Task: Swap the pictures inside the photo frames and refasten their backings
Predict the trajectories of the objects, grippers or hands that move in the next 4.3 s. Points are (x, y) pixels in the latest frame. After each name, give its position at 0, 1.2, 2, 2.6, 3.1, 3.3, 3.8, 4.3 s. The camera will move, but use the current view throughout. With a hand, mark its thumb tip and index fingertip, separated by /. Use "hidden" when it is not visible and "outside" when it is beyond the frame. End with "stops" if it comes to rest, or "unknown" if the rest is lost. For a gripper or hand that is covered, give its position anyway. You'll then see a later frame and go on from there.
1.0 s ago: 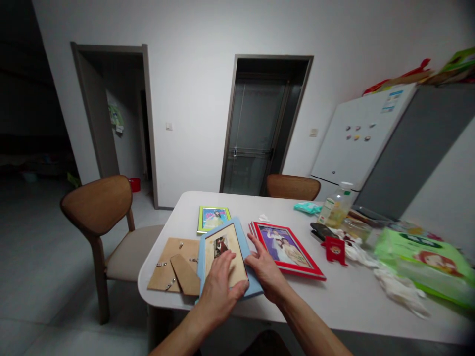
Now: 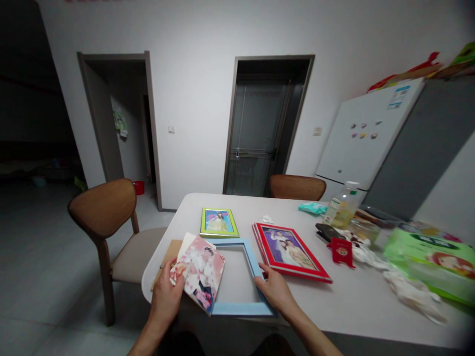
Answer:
pink wedding photo with cream card behind it: (199, 271) (206, 256) (232, 260) (232, 267) (222, 255) (242, 262) (231, 271) (231, 274)
left hand: (180, 271)/(177, 258) (192, 279)/(200, 263) (212, 278)/(220, 263) (218, 285)/(230, 269) (218, 268)/(215, 256) (219, 284)/(209, 262) (229, 311)/(230, 298) (231, 325)/(230, 305)
right hand: (259, 276)/(258, 263) (217, 252)/(219, 237) (244, 245)/(233, 247) (241, 253)/(233, 249) (241, 251)/(235, 244) (253, 252)/(246, 241) (245, 258)/(240, 254) (242, 265)/(245, 253)

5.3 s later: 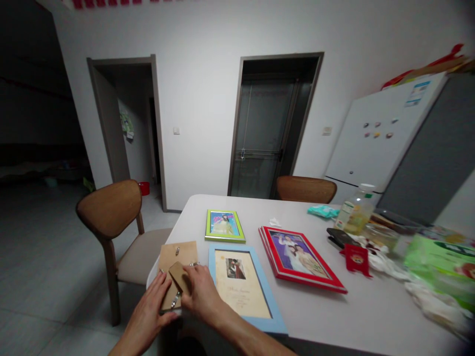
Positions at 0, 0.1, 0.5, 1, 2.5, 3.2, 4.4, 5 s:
light blue photo frame: (241, 287) (241, 287) (241, 287) (241, 287) (232, 279) (233, 279) (233, 286) (233, 285)
brown backing board with stand: (177, 275) (177, 271) (222, 272) (238, 283) (232, 278) (232, 277) (232, 284) (231, 283)
left hand: (172, 306)/(172, 279) (170, 295)/(170, 273) (218, 307)/(218, 271) (233, 312)/(234, 290) (229, 329)/(227, 308) (228, 326)/(230, 300) (225, 332)/(227, 297) (217, 336)/(222, 298)
right hand: (187, 295)/(183, 268) (188, 293)/(183, 266) (244, 289)/(234, 271) (257, 302)/(249, 292) (244, 298)/(235, 297) (234, 296)/(226, 292) (225, 257)/(225, 261) (227, 252)/(229, 254)

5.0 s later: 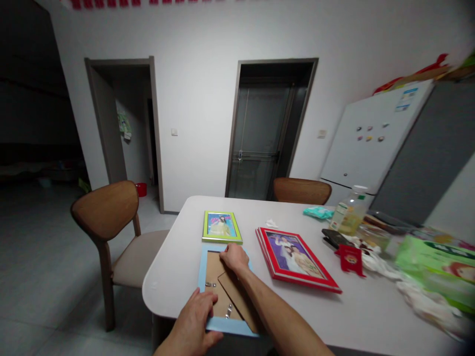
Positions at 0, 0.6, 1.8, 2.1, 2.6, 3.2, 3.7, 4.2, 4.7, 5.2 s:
light blue photo frame: (229, 287) (232, 267) (295, 251) stops
brown backing board with stand: (228, 285) (233, 265) hidden hidden hidden hidden hidden hidden hidden hidden
lime green photo frame: (221, 226) (221, 226) (221, 226) (221, 226) (226, 280) (212, 256) (225, 272) (228, 277) stops
brown backing board with stand: hidden hidden hidden hidden hidden (216, 257) (225, 270) (228, 275) stops
blue photo of a woman in a gown with cream card behind it: (221, 225) (221, 225) (221, 225) (221, 225) (226, 276) hidden hidden hidden hidden hidden
left hand: (213, 338)/(219, 300) (219, 302)/(226, 288) (260, 260)/(259, 244) (236, 246)/(233, 238) (235, 340)/(237, 319) (202, 249)/(201, 237) (205, 297)/(202, 278) (210, 309)/(207, 286) (218, 321)/(219, 302) (217, 320)/(220, 292)
right hand: (224, 253)/(226, 255) (254, 238)/(249, 236) (313, 245)/(310, 237) (262, 259)/(253, 247) (251, 272)/(248, 259) (230, 266)/(226, 253) (235, 288)/(226, 276) (239, 295)/(228, 287) (229, 294)/(225, 295) (213, 269)/(212, 270)

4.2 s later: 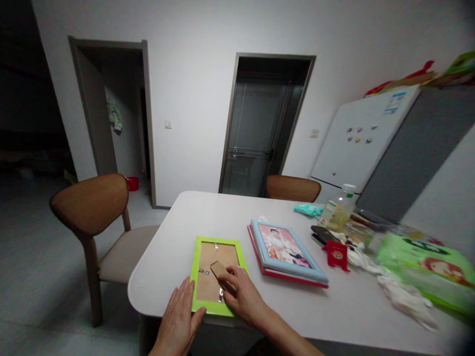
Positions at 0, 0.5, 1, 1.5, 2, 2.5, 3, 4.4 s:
brown backing board with stand: (219, 272) (220, 274) (224, 272) (220, 273) (222, 275) (225, 275) (223, 271) (171, 270)
left hand: (199, 307)/(196, 284) (207, 320)/(209, 300) (206, 318)/(210, 289) (206, 317)/(209, 291) (205, 317)/(209, 285) (207, 317)/(209, 287) (209, 316)/(211, 295) (169, 276)/(170, 260)
right hand: (229, 292)/(219, 284) (218, 292)/(215, 292) (204, 266)/(203, 267) (215, 252)/(213, 251) (215, 254)/(208, 249) (240, 267)/(234, 270) (222, 280)/(223, 270) unknown

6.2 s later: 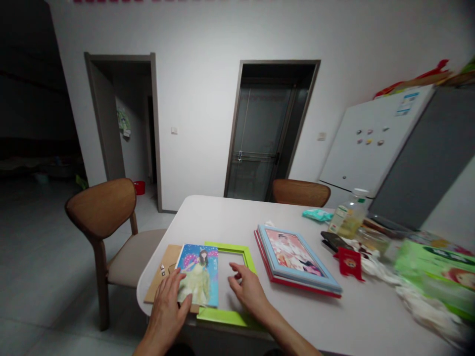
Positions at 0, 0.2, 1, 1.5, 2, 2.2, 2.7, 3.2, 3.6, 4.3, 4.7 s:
brown backing board with stand: (168, 272) (168, 272) (168, 272) (168, 272) (168, 272) (168, 272) (179, 273) (171, 247) (221, 278) (230, 278) (230, 280)
blue photo of a woman in a gown with cream card behind it: (197, 275) (196, 274) (233, 271) (234, 280) (233, 281) (231, 281) (234, 278) (234, 278) hidden hidden hidden
left hand: (185, 294)/(187, 276) (196, 306)/(201, 280) (210, 281)/(204, 263) (217, 308)/(217, 285) (221, 308)/(222, 296) (212, 310)/(216, 291) (172, 311)/(176, 282) (172, 286)/(174, 257) (218, 309)/(217, 271) (221, 329)/(221, 299) (220, 327)/(221, 291)
right hand: (232, 277)/(230, 263) (216, 271)/(219, 253) (248, 268)/(240, 254) (248, 269)/(239, 263) (243, 269)/(245, 270) (243, 272)/(246, 269) (176, 304)/(183, 283) (193, 278)/(191, 251) (244, 290)/(234, 277) (247, 278)/(241, 275) (246, 272)/(241, 275)

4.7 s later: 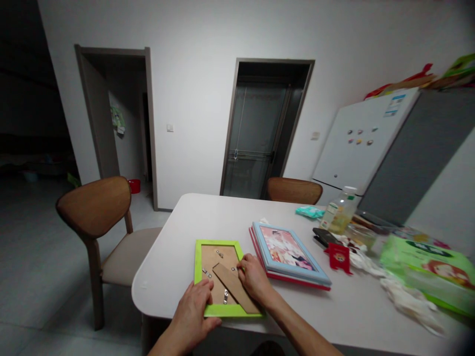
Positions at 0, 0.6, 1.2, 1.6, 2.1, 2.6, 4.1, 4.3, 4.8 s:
left hand: (215, 322)/(216, 287) (216, 322)/(217, 289) (215, 324)/(217, 296) (215, 324)/(217, 292) (215, 324)/(216, 291) (214, 322)/(216, 291) (212, 319)/(217, 291) (211, 319)/(218, 292) (219, 330)/(224, 300)
right hand: (241, 268)/(236, 271) (214, 273)/(210, 273) (210, 267)/(208, 268) (221, 250)/(219, 251) (215, 248)/(212, 251) (216, 243)/(216, 242) (226, 299)/(220, 299) (236, 305)/(222, 307) (239, 291)/(228, 282)

